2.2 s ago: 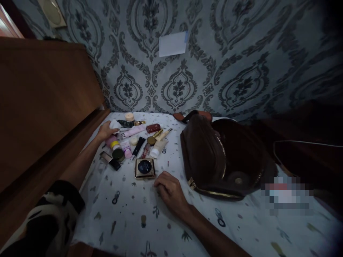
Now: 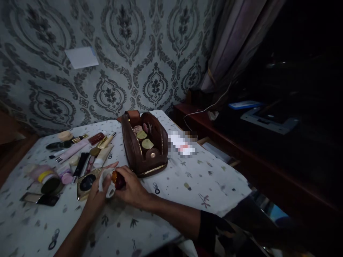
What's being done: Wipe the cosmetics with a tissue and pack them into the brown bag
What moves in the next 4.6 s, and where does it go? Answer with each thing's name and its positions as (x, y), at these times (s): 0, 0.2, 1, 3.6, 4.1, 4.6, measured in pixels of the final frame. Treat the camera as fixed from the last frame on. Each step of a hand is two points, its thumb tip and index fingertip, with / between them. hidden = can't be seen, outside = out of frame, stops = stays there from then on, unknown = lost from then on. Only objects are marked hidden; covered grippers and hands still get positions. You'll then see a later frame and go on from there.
white tissue: (107, 183) (106, 182) (99, 178) (115, 185) (119, 188) (110, 188)
amber jar with orange lid: (118, 180) (112, 183) (110, 186) hidden hidden (134, 124)
right hand: (109, 193)/(109, 174) (105, 197)/(105, 172) (108, 197)/(103, 178) (136, 128)/(134, 125) (135, 127)/(136, 125) (132, 118)/(136, 122)

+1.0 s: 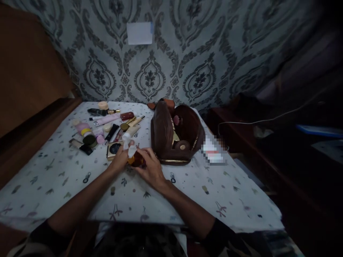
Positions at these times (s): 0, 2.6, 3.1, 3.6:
white tissue: (130, 148) (141, 159) (144, 163) (139, 159)
amber jar with orange lid: (136, 158) hidden hidden (171, 112)
left hand: (136, 142)/(136, 149) (149, 154)/(145, 157) (150, 158)/(149, 158) (140, 160)/(143, 159)
right hand: (133, 166)/(133, 150) (170, 116)/(168, 113) (169, 115)/(169, 114) (171, 105)/(174, 110)

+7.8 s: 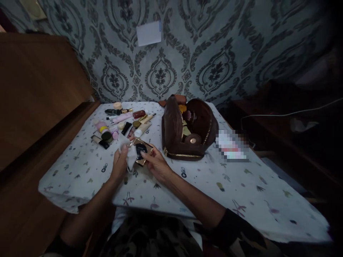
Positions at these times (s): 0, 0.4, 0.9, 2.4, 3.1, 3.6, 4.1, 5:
white tissue: (128, 151) (128, 146) (130, 151) (137, 156) (137, 153) (148, 150) (143, 150) (135, 149)
square gold and black compact: (141, 151) (134, 162) (142, 151) (139, 144) (138, 139) (146, 128) (150, 133) (141, 141)
left hand: (126, 142)/(133, 140) (131, 135)/(140, 138) (125, 138)/(134, 137) (131, 146)/(136, 143) (127, 140)/(134, 142) (141, 140)/(145, 138) unknown
right hand: (140, 153)/(142, 145) (136, 158)/(133, 151) (137, 155)/(141, 150) (140, 152)/(142, 151) (141, 149)/(145, 149) (154, 136)/(151, 138) (151, 140)/(148, 136) (151, 142)/(140, 144)

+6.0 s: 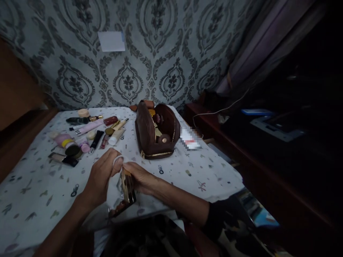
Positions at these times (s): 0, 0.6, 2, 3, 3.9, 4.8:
white tissue: (114, 187) (117, 169) (118, 166) (98, 150) hidden (117, 156)
square gold and black compact: (126, 191) (167, 115) (162, 126) stops
dark red bottle with white cap: (110, 121) (110, 121) (110, 121) (110, 121) (114, 118) (121, 149)
left hand: (121, 158)/(121, 166) (112, 162)/(112, 164) (118, 168)/(120, 158) (102, 146)/(100, 153) (112, 123)/(111, 119) (122, 154)/(116, 153)
right hand: (120, 162)/(119, 168) (169, 121)/(163, 102) (153, 119)/(154, 122) (120, 153)/(117, 159) (121, 153)/(116, 161) (128, 145)/(117, 144)

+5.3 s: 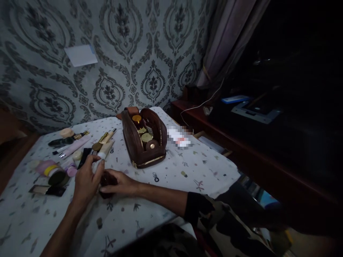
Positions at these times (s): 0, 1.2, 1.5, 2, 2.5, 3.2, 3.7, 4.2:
white tissue: (96, 167) (110, 170) (100, 171) (108, 172) (101, 175) (94, 179) (104, 176) (102, 172)
dark red bottle with white cap: (107, 182) (109, 183) (109, 183) (114, 178) (112, 183) (104, 181) (110, 166) (108, 162)
left hand: (103, 161)/(100, 160) (115, 173)/(109, 157) (103, 169)/(103, 161) (112, 172)/(108, 157) (109, 172)/(102, 160) (98, 170)/(108, 161) (111, 170)/(115, 163) (108, 168)/(104, 160)
right hand: (101, 189)/(96, 179) (112, 161)/(102, 166) (108, 166)/(100, 177) (110, 163)/(106, 169) (107, 166)/(106, 179) (102, 177)/(102, 174) (108, 171)/(110, 162) (111, 164)/(113, 158)

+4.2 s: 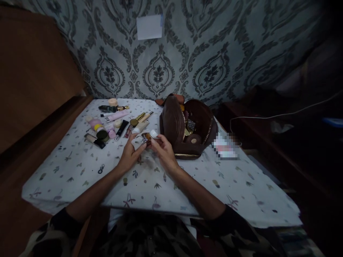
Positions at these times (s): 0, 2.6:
dark red bottle with white cap: (147, 138) (154, 151)
right hand: (151, 140)/(152, 136) (154, 159)/(151, 149)

